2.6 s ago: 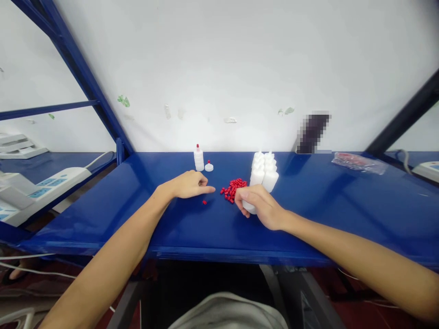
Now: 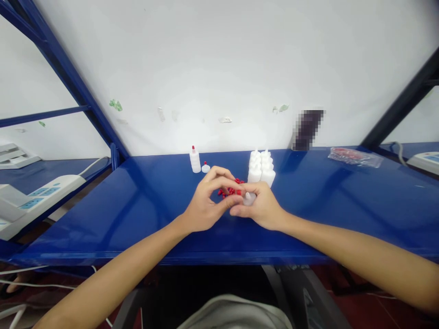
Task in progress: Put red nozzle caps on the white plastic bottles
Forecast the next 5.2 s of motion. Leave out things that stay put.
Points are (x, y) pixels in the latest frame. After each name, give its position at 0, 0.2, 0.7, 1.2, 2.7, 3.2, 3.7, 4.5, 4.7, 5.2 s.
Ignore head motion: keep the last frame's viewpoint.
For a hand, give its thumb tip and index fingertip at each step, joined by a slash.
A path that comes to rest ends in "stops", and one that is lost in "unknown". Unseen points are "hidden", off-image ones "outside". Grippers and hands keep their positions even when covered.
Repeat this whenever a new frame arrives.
white plastic nozzle lid: (250, 197) (252, 204) (245, 205) hidden (206, 164) stops
white plastic nozzle lid: hidden hidden hidden hidden hidden (246, 209) (243, 220) (245, 212) (245, 211) (245, 207)
small red nozzle cap: (241, 193) (244, 200) hidden hidden (204, 157) (202, 160) stops
left hand: (241, 199)/(241, 192) (246, 209)/(248, 200) (248, 209)/(248, 203) (249, 209)/(249, 205) (207, 160)/(208, 157) (215, 173)/(217, 175) (228, 192)/(214, 196) (234, 196)/(236, 199) (239, 203)/(236, 207) (241, 199)/(236, 201)
right hand: (226, 212)/(242, 208) (227, 225)/(246, 214) (240, 198)/(245, 214) (235, 198)/(234, 206) (226, 200)/(231, 209) (235, 199)/(233, 209) (230, 227)/(234, 234) (233, 196)/(243, 223) (240, 198)/(242, 221) (237, 185)/(243, 216)

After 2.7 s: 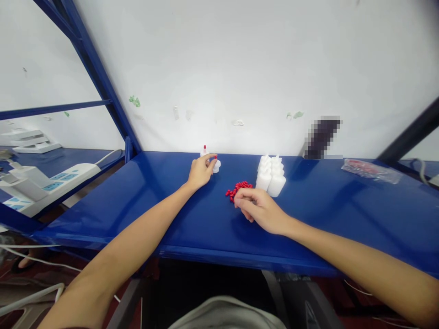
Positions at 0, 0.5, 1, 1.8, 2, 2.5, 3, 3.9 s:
white plastic nozzle lid: hidden (254, 211) (250, 222) (253, 214) (253, 213) (254, 209) (256, 212) (257, 216)
left hand: (216, 160)/(218, 157) (224, 173)/(226, 175) (236, 193)/(221, 195) (244, 197)/(244, 200) (248, 204)/(245, 209) (250, 201)/(244, 202) (249, 206)/(246, 201) (259, 213)/(249, 205)
right hand: (235, 200)/(238, 210) (244, 200)/(241, 210) (237, 227)/(240, 234) (244, 196)/(250, 224) (251, 199)/(249, 223) (248, 186)/(250, 218) (242, 198)/(251, 215) (246, 205)/(253, 225)

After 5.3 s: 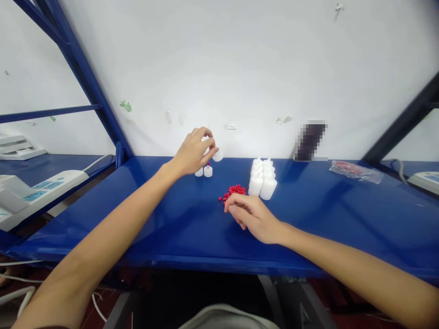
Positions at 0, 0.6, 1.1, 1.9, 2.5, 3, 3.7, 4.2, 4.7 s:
white plastic nozzle lid: (217, 155) (209, 166) stops
white plastic nozzle lid: hidden (244, 217) (282, 171) (268, 175) (268, 181) (266, 189) (242, 209) (239, 201) (237, 194)
stack of white nozzle lids: (268, 188) (268, 188) (268, 188) (267, 187) (267, 190) (264, 199) (246, 216) (245, 210) (243, 205)
small red nozzle cap: (215, 147) (209, 160) stops
left hand: (216, 150)/(213, 151) (212, 152)/(211, 151) (221, 180)/(215, 188) (224, 190)/(217, 196) (223, 199)/(223, 199) (222, 201)/(224, 199) (221, 199)/(221, 199) (218, 198)/(220, 201) (223, 177)/(227, 174)
right hand: (229, 207)/(229, 215) (229, 217)/(231, 226) (283, 164)/(278, 162) (273, 170)/(266, 174) (271, 175)/(266, 181) (267, 181)/(263, 189) (235, 214)/(236, 224) (230, 203)/(229, 203) (232, 195)/(227, 194)

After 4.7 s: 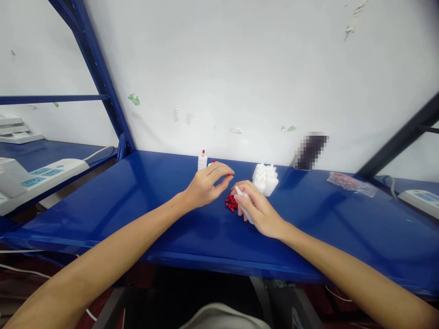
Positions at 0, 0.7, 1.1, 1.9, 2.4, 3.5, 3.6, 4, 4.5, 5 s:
white plastic nozzle lid: (242, 196) (242, 192) (242, 196) (242, 201) (217, 159) (213, 163) stops
small red nozzle cap: (233, 176) (236, 183) (234, 190) (236, 194) (212, 153) (215, 157) stops
left hand: (229, 179)/(233, 176) (239, 189)/(235, 177) (239, 190)/(236, 179) (241, 200)/(236, 196) (219, 157)/(216, 156) (225, 194)/(230, 195) (224, 195)/(230, 195) (227, 199)/(229, 198) (229, 194)/(231, 193) (236, 193)/(236, 190)
right hand: (237, 197)/(231, 195) (239, 195)/(231, 179) (238, 198)/(231, 182) (237, 207)/(231, 196) (234, 204)/(231, 178) (238, 201)/(234, 192) (237, 202)/(237, 195) (236, 202)/(237, 197) (238, 202)/(236, 195) (238, 201)/(235, 181)

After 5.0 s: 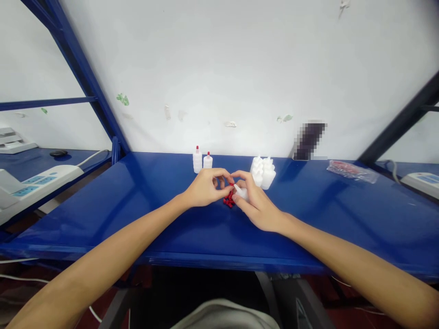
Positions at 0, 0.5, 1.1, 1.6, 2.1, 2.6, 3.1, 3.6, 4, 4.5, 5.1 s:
white plastic nozzle lid: (240, 192) (238, 196) (240, 196) (241, 197) (216, 155) (206, 150) (208, 155) stops
white plastic nozzle lid: hidden hidden hidden hidden (243, 198) (244, 195) (243, 199) (240, 212) (239, 219) (239, 195) (239, 201)
stack of white nozzle lids: (243, 195) (240, 199) (242, 199) (243, 199) (243, 200) (247, 205) (245, 202) (243, 215) (242, 221) (244, 206) (245, 209)
small red nozzle cap: (232, 183) (233, 188) (234, 189) (235, 191) (210, 147) (207, 144) (208, 149) stops
small red nozzle cap: hidden hidden hidden hidden hidden hidden hidden hidden (225, 195) (231, 179) (234, 190)
left hand: (232, 188)/(232, 186) (234, 194)/(232, 190) (237, 196)/(236, 196) (236, 197)/(237, 195) (212, 151)/(212, 152) (208, 145)/(207, 146) (210, 164)/(212, 166) (222, 205)/(221, 201) (223, 201)/(226, 199) (230, 185)/(231, 179) (232, 197)/(237, 190)
right hand: (235, 196)/(230, 176) (233, 200)/(227, 190) (231, 199)/(230, 196) (229, 199)/(232, 194) (227, 200)/(232, 180) (229, 194)/(238, 192) (233, 203)/(234, 205) (233, 218)/(232, 216) (237, 224)/(228, 220) (235, 190)/(235, 201) (233, 197)/(234, 208)

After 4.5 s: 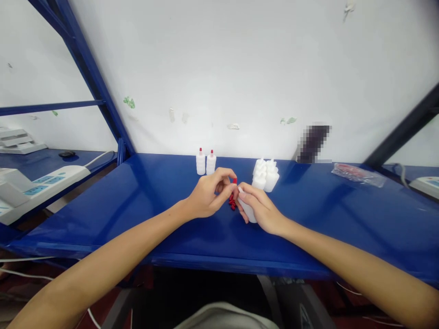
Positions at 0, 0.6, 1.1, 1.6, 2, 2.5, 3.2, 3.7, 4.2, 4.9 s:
white plastic nozzle lid: (244, 196) (243, 203) (242, 203) (243, 206) (243, 203) (239, 198) (233, 192) (201, 178) stops
small red nozzle cap: (235, 181) (238, 192) (237, 195) (237, 195) (236, 194) (234, 188) (230, 180) (201, 170) stops
left hand: (234, 187)/(235, 180) (236, 199)/(241, 192) (237, 201)/(239, 196) (241, 203)/(241, 200) (242, 199)/(242, 197) (249, 206)/(252, 210) (230, 181)/(230, 186) (204, 174)/(200, 175) (256, 325)/(251, 326) (253, 324)/(269, 321)
right hand: (239, 192)/(239, 203) (237, 198)/(238, 210) (240, 195)/(238, 211) (237, 196)/(239, 212) (239, 192)/(237, 210) (235, 198)/(240, 215) (239, 191)/(238, 209) (231, 202)/(239, 215) (234, 203)/(241, 216) (235, 201)/(241, 215)

